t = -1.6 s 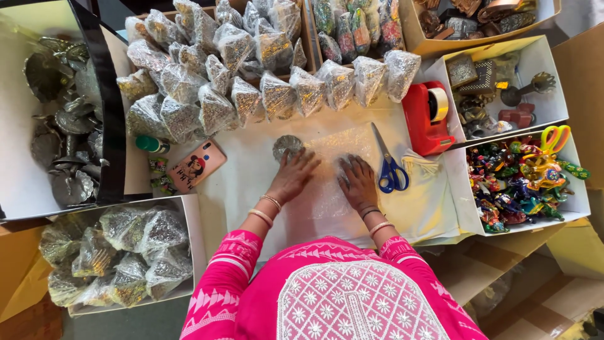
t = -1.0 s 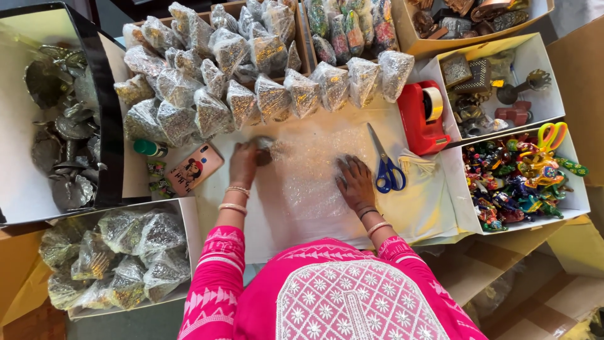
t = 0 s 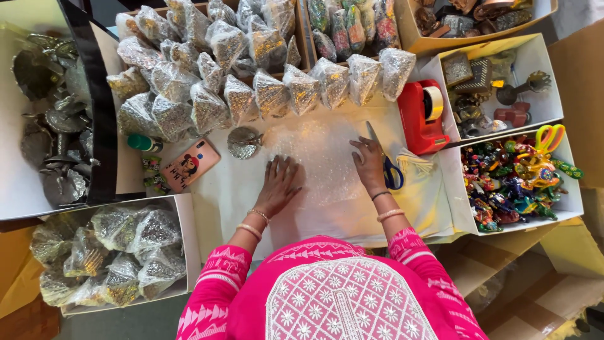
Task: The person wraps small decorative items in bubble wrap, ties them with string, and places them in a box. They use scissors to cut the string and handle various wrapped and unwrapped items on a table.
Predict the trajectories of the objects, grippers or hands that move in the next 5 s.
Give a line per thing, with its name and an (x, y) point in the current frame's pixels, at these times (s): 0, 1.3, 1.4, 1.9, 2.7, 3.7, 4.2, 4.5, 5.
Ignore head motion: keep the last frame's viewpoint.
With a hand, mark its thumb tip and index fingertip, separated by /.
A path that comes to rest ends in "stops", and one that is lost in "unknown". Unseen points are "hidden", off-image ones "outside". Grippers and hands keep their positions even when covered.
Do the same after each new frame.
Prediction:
small round metal oil lamp: (244, 143) (319, 169) (317, 166) (322, 155) (321, 159) (326, 157) stops
clear bubble wrap sheet: (315, 164) (320, 155) (320, 155) (320, 155) (325, 155) (340, 152) (342, 149) (346, 157) (336, 157)
left hand: (300, 188)/(295, 162) (300, 179)/(308, 166) (304, 177)/(305, 163) (299, 190)/(296, 170) (285, 139)/(284, 139) (335, 182)/(336, 172) (327, 173)/(335, 156) stops
right hand: (354, 154)/(351, 141) (333, 163)/(317, 164) (330, 163)/(319, 160) (325, 165)/(328, 152) (325, 169)/(328, 153) (334, 162)/(339, 154) (333, 163)/(338, 157) (362, 154)/(365, 147) (334, 131)/(351, 111)

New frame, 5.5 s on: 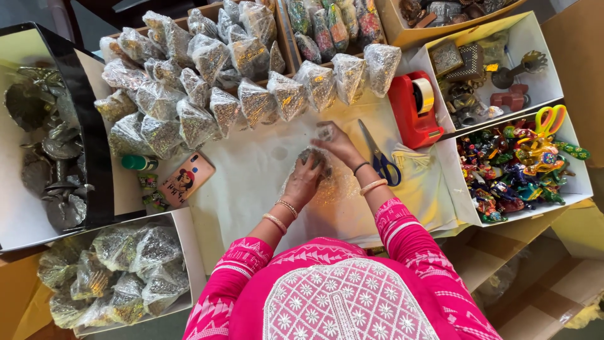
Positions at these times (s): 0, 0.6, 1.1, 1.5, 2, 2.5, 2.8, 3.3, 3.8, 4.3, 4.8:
right hand: (312, 142)/(317, 127) (329, 161)/(323, 156) (324, 182)/(318, 169) (335, 159)/(335, 155) (321, 157)/(324, 156) (322, 153)/(323, 153) (319, 151)/(320, 147) (316, 151)/(314, 149) (315, 150)/(316, 153) (319, 153)/(320, 153) (320, 159)/(322, 153)

